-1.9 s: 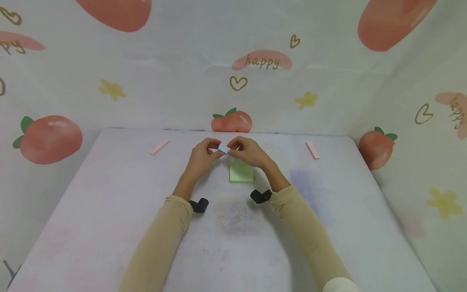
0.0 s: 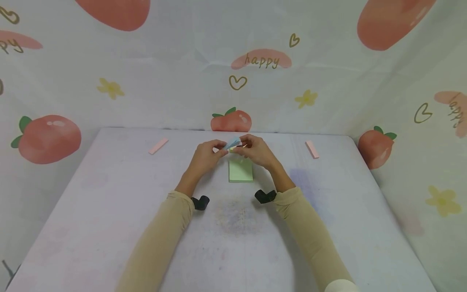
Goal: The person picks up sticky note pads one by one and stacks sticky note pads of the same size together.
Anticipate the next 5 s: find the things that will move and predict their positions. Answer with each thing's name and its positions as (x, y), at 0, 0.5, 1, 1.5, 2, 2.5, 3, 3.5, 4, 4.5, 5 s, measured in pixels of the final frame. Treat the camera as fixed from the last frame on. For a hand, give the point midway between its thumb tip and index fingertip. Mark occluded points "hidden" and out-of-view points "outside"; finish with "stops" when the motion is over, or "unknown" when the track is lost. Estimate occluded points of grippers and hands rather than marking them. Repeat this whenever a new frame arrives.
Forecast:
right hand: (233, 147) (240, 142) (243, 143) (245, 147) stops

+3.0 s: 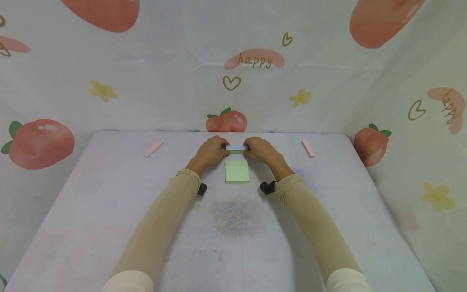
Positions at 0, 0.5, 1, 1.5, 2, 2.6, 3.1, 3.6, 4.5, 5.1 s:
narrow pink sticky note pad: (308, 148) (308, 148) (308, 148) (308, 148) (308, 148) (308, 148) hidden hidden (304, 147) (289, 144)
right hand: (243, 151) (242, 152) (241, 151) (242, 151) (242, 150) (254, 142) (276, 141) (296, 142) (308, 150) (294, 147)

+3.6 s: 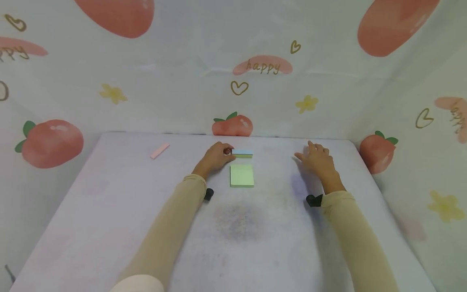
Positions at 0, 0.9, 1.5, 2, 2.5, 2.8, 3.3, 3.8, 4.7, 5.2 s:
narrow pink sticky note pad: hidden (310, 153) (295, 150) (279, 147) (262, 147) (253, 146) (247, 146) (244, 144) (244, 146) (245, 148)
left hand: (232, 155) (232, 155) (232, 155) (232, 155) (232, 155) (232, 155) (230, 152) (236, 147) stops
right hand: (302, 147) (313, 156) (300, 152) (281, 150) (264, 150) (255, 150) (248, 149) (244, 149) (245, 140) (246, 148)

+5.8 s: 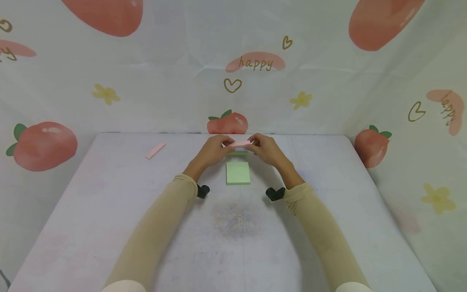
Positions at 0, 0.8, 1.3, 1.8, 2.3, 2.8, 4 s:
left hand: (232, 146) (233, 146) (230, 147) (229, 149) (228, 150) (228, 150) (201, 140)

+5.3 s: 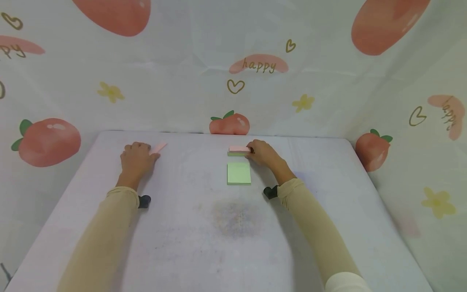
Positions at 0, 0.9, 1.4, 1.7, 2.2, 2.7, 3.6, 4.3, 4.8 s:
narrow pink sticky note pad: (158, 149) (162, 149) (162, 147) (169, 144) (193, 141) (212, 140) (229, 141) (235, 145) (236, 145)
left hand: (149, 151) (151, 151) (153, 148) (162, 142) (185, 141) (203, 138) (222, 139) (231, 144) (230, 146)
right hand: (245, 155) (245, 154) (245, 155) (244, 154) (245, 155) (244, 154) (247, 148) (239, 147) (241, 146)

